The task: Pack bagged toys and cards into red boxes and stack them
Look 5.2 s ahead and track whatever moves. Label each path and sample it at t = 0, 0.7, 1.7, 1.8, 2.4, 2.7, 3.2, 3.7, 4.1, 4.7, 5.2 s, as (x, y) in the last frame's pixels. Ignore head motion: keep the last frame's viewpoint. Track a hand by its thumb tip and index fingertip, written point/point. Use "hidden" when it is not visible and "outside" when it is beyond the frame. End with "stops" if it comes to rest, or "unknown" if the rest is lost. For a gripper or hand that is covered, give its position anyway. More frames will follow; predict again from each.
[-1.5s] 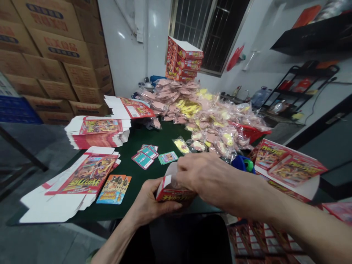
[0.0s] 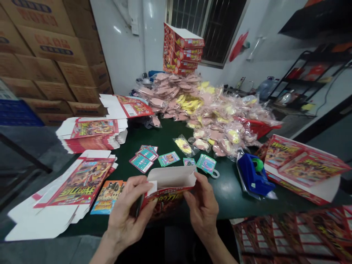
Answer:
red printed toy box: (168, 197) (160, 218) (161, 222) (161, 221) (161, 218) (164, 217) (162, 217) (150, 201) (159, 207) (159, 199) (158, 197)
green picture card: (169, 158) (165, 159) (168, 159) (168, 160) (141, 156) (144, 156) (145, 155) hidden hidden hidden hidden
orange and blue picture card: (108, 197) (108, 197) (108, 197) (108, 197) (108, 197) (108, 197) (108, 197) (182, 137) (169, 167) (157, 193) (161, 183)
left hand: (149, 197)/(150, 186) (146, 231)/(144, 224) (143, 241)/(144, 228) (144, 239)/(145, 225) (145, 239)/(142, 224) (144, 241)/(143, 228) (146, 238)/(142, 219) (140, 211)/(130, 200) (150, 219)/(139, 205) (146, 210)/(126, 197) (136, 192)/(147, 186)
right hand: (185, 191)/(195, 173) (162, 162)/(169, 158) (168, 168)/(167, 170) (168, 168)/(167, 170) (147, 165)/(141, 165) (145, 165)/(144, 167) (142, 165)/(145, 168) (200, 138)/(201, 132) (188, 194)/(169, 192) (181, 194)/(193, 175) (180, 189)/(176, 180)

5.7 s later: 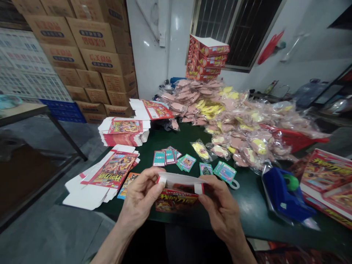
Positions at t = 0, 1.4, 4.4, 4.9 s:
red printed toy box: (179, 195) (170, 200) hidden (184, 187)
left hand: (161, 184)/(163, 177) (163, 188)/(170, 185) unknown
right hand: (201, 195)/(199, 184) (193, 201)/(184, 187) (305, 203)/(305, 200) (309, 201)/(314, 198)

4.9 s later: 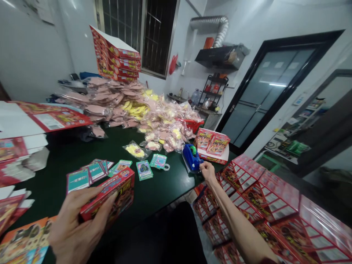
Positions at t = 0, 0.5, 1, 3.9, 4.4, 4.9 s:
red printed toy box: (8, 213) (8, 213) (8, 213) (8, 213) outside outside
strip of clear tape: (200, 166) (203, 174) (114, 199) hidden hidden hidden
left hand: (116, 196)/(103, 189) (113, 197)/(103, 191) (112, 200)/(98, 194) (93, 227)/(102, 210) outside outside
right hand: (201, 160)/(202, 157) (201, 166)/(202, 165) (113, 196)/(115, 213) unknown

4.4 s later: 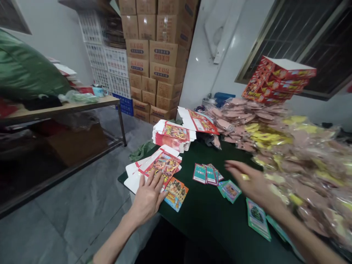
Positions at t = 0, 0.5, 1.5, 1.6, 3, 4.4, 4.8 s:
red printed toy box: (162, 168) (163, 169) (240, 206) (235, 206) (252, 217) (261, 240) (277, 246)
left hand: (166, 190)/(165, 177) (163, 194)/(169, 182) (234, 207)/(225, 194) (226, 202)/(221, 191) (239, 190)/(234, 176) (241, 199)/(253, 203) (245, 219)/(256, 220)
right hand: (221, 163)/(219, 158) (171, 151)/(175, 150) (290, 217)/(316, 214) (265, 218)/(281, 216) (285, 219)/(277, 203) (289, 238)/(292, 221) outside/(299, 250)

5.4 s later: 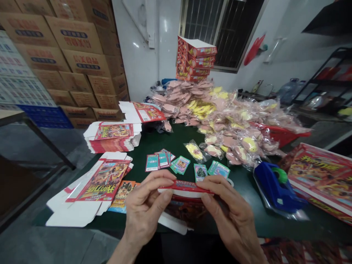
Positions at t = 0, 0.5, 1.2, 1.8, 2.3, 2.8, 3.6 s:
red printed toy box: (184, 202) (187, 211) (193, 200) (198, 197) (194, 197) (190, 199) (181, 199)
left hand: (170, 192)/(173, 186) (171, 199)/(179, 195) (178, 202)/(184, 193) (181, 202)/(206, 190) (182, 201)/(198, 190) (184, 204)/(183, 188) (177, 199)/(178, 180)
right hand: (205, 195)/(195, 189) (208, 200)/(200, 195) (213, 200)/(209, 186) (215, 203)/(213, 191) (207, 206)/(206, 194) (203, 203)/(207, 195) (188, 194)/(177, 194)

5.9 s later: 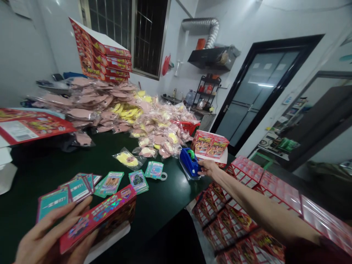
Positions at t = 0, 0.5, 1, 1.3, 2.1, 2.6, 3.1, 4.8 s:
red printed toy box: hidden hidden (110, 220) (107, 225) (96, 244) (102, 236) (115, 218) hidden
strip of clear tape: hidden (197, 173) (170, 192) (116, 232) (99, 241) (107, 228) hidden hidden
right hand: (197, 159)/(197, 160) (201, 167)/(200, 166) unknown

